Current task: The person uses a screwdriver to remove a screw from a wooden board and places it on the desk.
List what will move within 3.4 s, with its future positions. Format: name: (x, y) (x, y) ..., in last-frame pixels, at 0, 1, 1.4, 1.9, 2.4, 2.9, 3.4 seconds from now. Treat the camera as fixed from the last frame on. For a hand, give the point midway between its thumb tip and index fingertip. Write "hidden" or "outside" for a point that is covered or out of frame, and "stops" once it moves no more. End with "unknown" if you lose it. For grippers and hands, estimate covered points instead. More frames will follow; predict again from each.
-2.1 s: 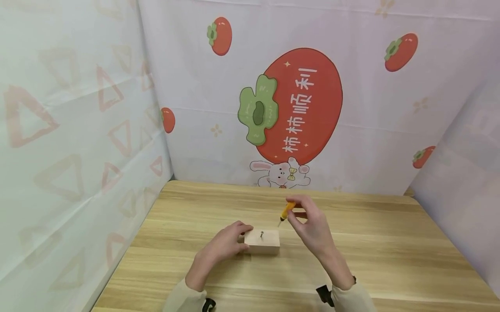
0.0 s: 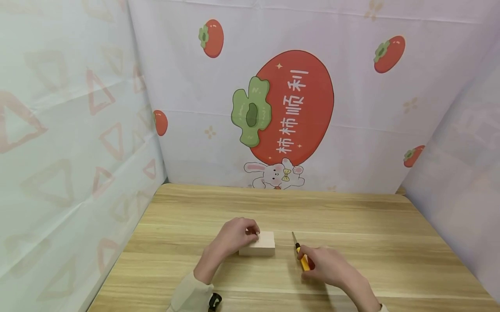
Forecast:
small metal screw: hidden (259, 232) (257, 231) (247, 229) (239, 229) (234, 234) (224, 244)
left hand: (258, 239) (261, 238) (261, 233) (257, 231) (248, 232) (237, 237) (227, 247)

